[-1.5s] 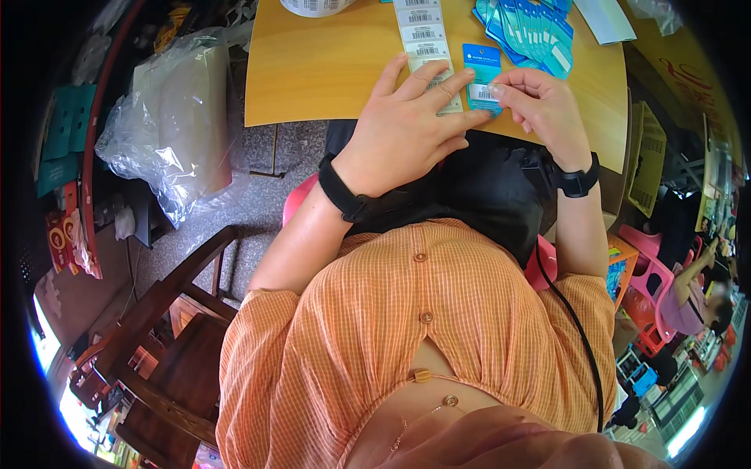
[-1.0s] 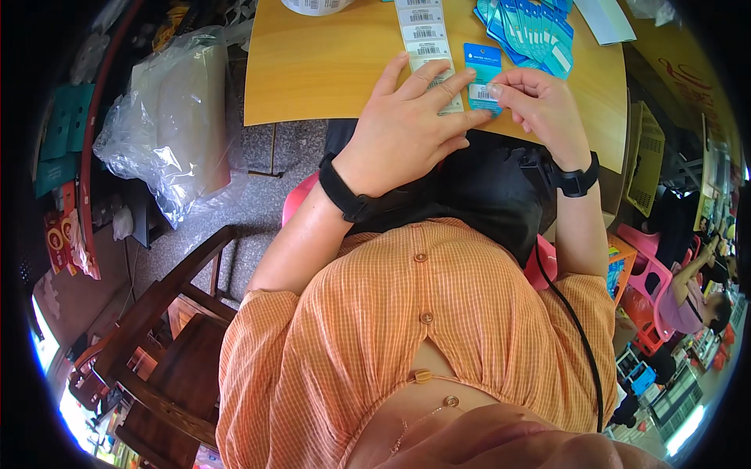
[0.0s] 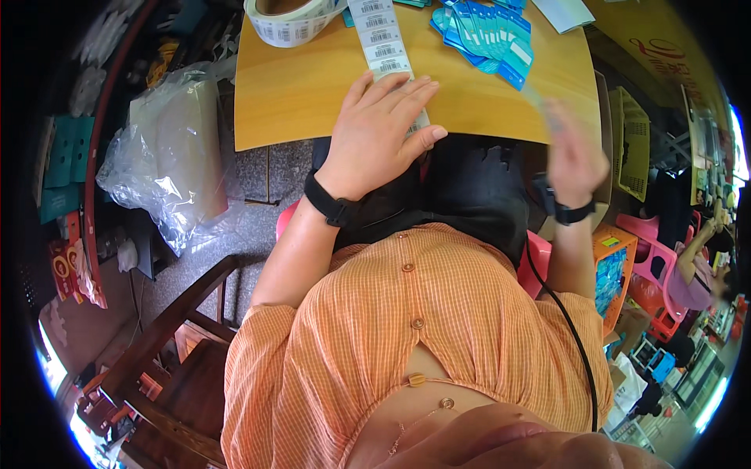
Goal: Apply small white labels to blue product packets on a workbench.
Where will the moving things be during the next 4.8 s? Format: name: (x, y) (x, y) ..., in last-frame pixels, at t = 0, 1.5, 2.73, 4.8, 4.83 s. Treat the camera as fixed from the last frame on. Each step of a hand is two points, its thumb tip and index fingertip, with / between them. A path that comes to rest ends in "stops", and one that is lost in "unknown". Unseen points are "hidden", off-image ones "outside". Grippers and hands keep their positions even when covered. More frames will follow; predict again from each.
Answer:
blue and teal product packet: (516, 64) (468, 97) (460, 83) (464, 86) (466, 86)
small white barcode label: hidden hidden (420, 121) (466, 97) (467, 97)
left hand: (440, 134)/(434, 85) (401, 118)/(426, 97) (412, 102)/(416, 92) (447, 143)/(457, 99) (446, 143)/(457, 99)
right hand: (551, 122)/(553, 107) (485, 111)/(488, 91) (437, 125)/(440, 116) (469, 95)/(476, 78) (473, 96)/(482, 77)

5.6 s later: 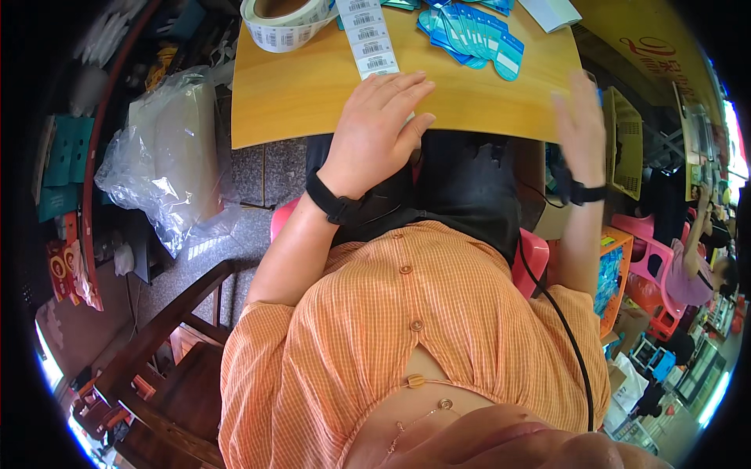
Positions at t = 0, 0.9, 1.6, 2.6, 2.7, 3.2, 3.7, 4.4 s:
blue and teal product packet: (508, 57) (462, 77) (438, 96) (438, 91) (438, 91) (442, 92) (570, 94) hidden
blue and teal product packet: hidden hidden hidden hidden hidden hidden (501, 46) (534, 89)
small white barcode label: hidden (408, 125) (456, 88) (446, 103) (446, 103) (449, 103) hidden hidden
left hand: (427, 121)/(430, 86) (394, 99)/(399, 88) (422, 134)/(435, 112) (426, 142)/(449, 117) (426, 142)/(449, 117) (426, 137)/(442, 101) (428, 126)/(426, 90) (407, 99)/(412, 80)
right hand: (552, 97)/(568, 70) (430, 125)/(424, 107) (467, 94)/(468, 87) (453, 97)/(454, 97) (453, 97)/(454, 97) (458, 102)/(470, 75) (575, 113)/(577, 100) (507, 116)/(527, 89)

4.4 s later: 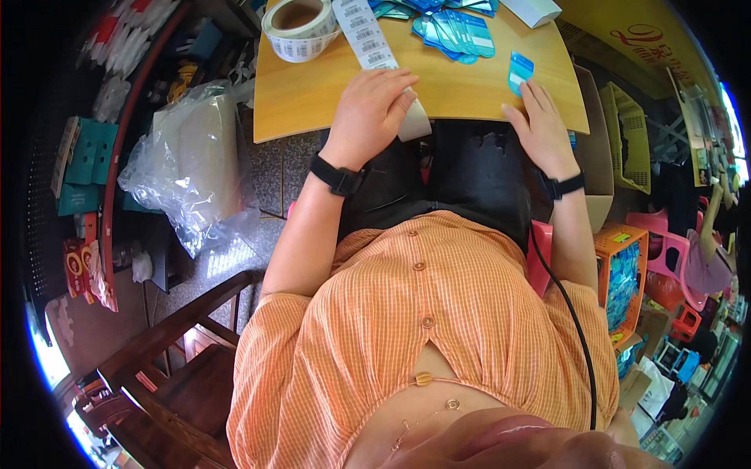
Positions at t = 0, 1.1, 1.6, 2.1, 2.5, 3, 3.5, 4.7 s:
blue and teal product packet: (520, 74) (419, 80) (421, 74) (418, 74) (417, 74) (418, 75) hidden hidden
blue and teal product packet: hidden hidden hidden hidden hidden hidden (476, 36) (430, 65)
small white barcode label: hidden (462, 83) (442, 99) (442, 100) (441, 103) (441, 99) hidden hidden
left hand: (409, 95)/(413, 79) (426, 116)/(437, 94) (420, 130)/(446, 110) (424, 130)/(446, 110) (423, 132)/(444, 107) (422, 130)/(435, 100) (421, 111)/(419, 83) (386, 89)/(393, 80)
right hand: (505, 109)/(521, 83) (467, 90)/(468, 84) (451, 93)/(450, 92) (448, 94)/(450, 93) (447, 95)/(448, 94) (454, 104)/(448, 70) (588, 85)/(594, 75) (417, 113)/(412, 97)

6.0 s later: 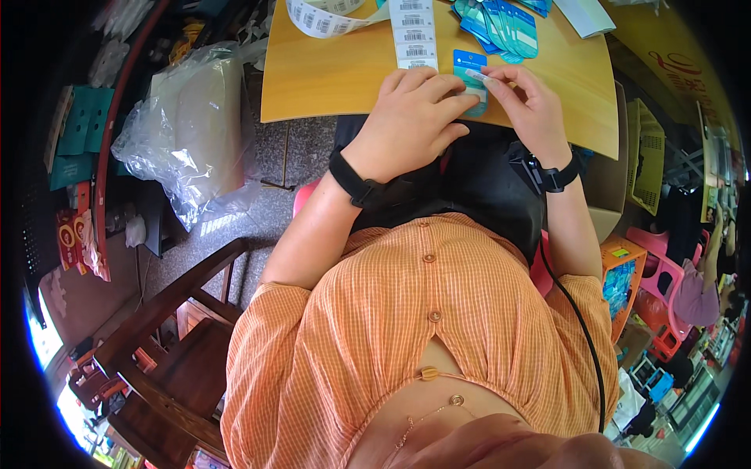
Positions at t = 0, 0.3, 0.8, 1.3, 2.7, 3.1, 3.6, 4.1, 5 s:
roll and strip of white barcode labels: (414, 35) (411, 38) (411, 38) (411, 38) (404, 16) (401, 20) (432, 68) (439, 81) (415, 53)
blue and teal product packet: hidden hidden hidden hidden (530, 39) (555, 54) (477, 75) stops
small white barcode label: (476, 75) (487, 74) (479, 91) (478, 93) hidden hidden hidden hidden hidden
small white barcode label: hidden hidden hidden hidden hidden hidden (435, 93) (483, 91) (484, 89)
left hand: (458, 131)/(473, 103) (453, 134)/(474, 104) (454, 136)/(481, 108) (454, 135)/(483, 108) (426, 68)/(436, 59) (414, 68)/(427, 61) (427, 69)/(433, 58) (433, 79)/(437, 73) (462, 133)/(486, 106)
right hand: (488, 85)/(489, 77) (496, 79)/(495, 73) (487, 87)/(486, 85) (486, 88)/(484, 86) (595, 97)/(608, 77) (529, 81)/(546, 57) (475, 112)/(476, 89) (484, 102)/(481, 91) (493, 83)/(492, 82)

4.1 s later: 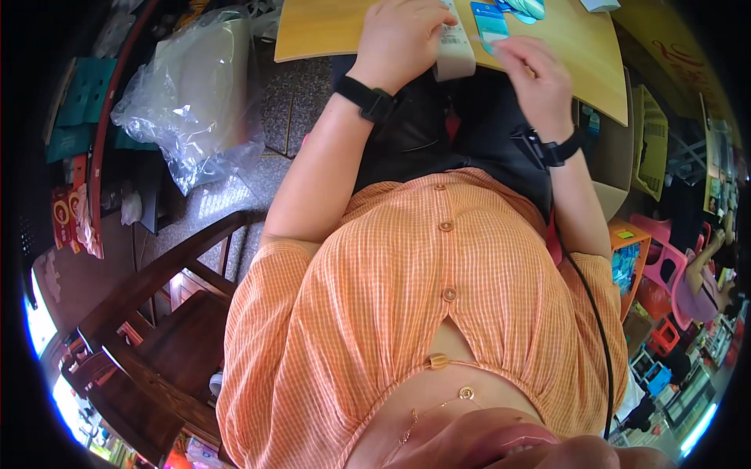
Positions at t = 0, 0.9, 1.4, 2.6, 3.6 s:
roll and strip of white barcode labels: (453, 38) (429, 12) (429, 12) outside outside
blue and teal product packet: (490, 27) (491, 32) (491, 33) (635, 79) hidden
blue and teal product packet: hidden hidden hidden outside (553, 5)
left hand: (449, 29)/(454, 24) (477, 83)/(501, 58) (476, 84)/(501, 59) (472, 55)/(476, 26) (426, 35)/(444, 22)
right hand: (498, 54)/(496, 45) (506, 41)/(504, 42) (504, 41)/(503, 44) (627, 77)/(636, 67) (526, 56)/(545, 31)

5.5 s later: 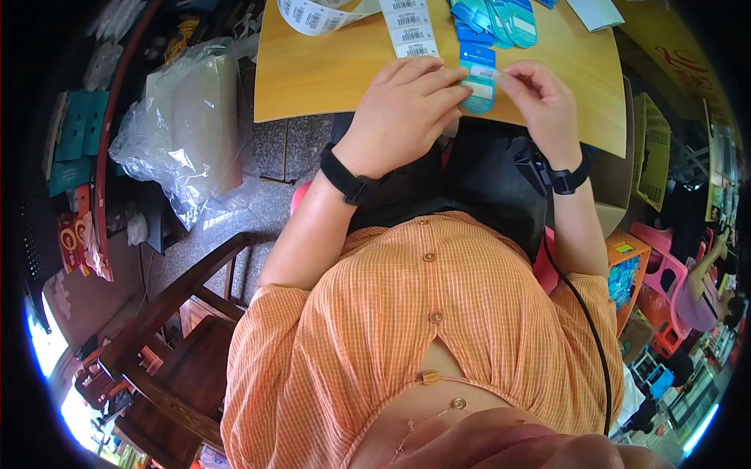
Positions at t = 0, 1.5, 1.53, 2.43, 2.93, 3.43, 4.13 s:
roll and strip of white barcode labels: (411, 30) (405, 28) (405, 28) (405, 28) (405, 28) (419, 30) (429, 35)
blue and teal product packet: (476, 80) (470, 63) (470, 63) (639, 92) hidden hidden hidden
blue and teal product packet: hidden hidden hidden (532, 22) (532, 22) (494, 67) (492, 55)
small white barcode label: (483, 73) (478, 89) (476, 86) hidden hidden hidden hidden
left hand: (448, 111)/(468, 88) (458, 134)/(484, 103) (458, 133)/(482, 99) (457, 121)/(468, 87) (454, 112)/(465, 85) (418, 81)/(444, 64) (428, 78)/(448, 63)
right hand: (498, 79)/(501, 72) (488, 84)/(489, 83) (486, 84)/(489, 83) (639, 112)/(643, 99) (521, 73)/(538, 42) (489, 121)/(493, 89) (456, 110)/(456, 96)

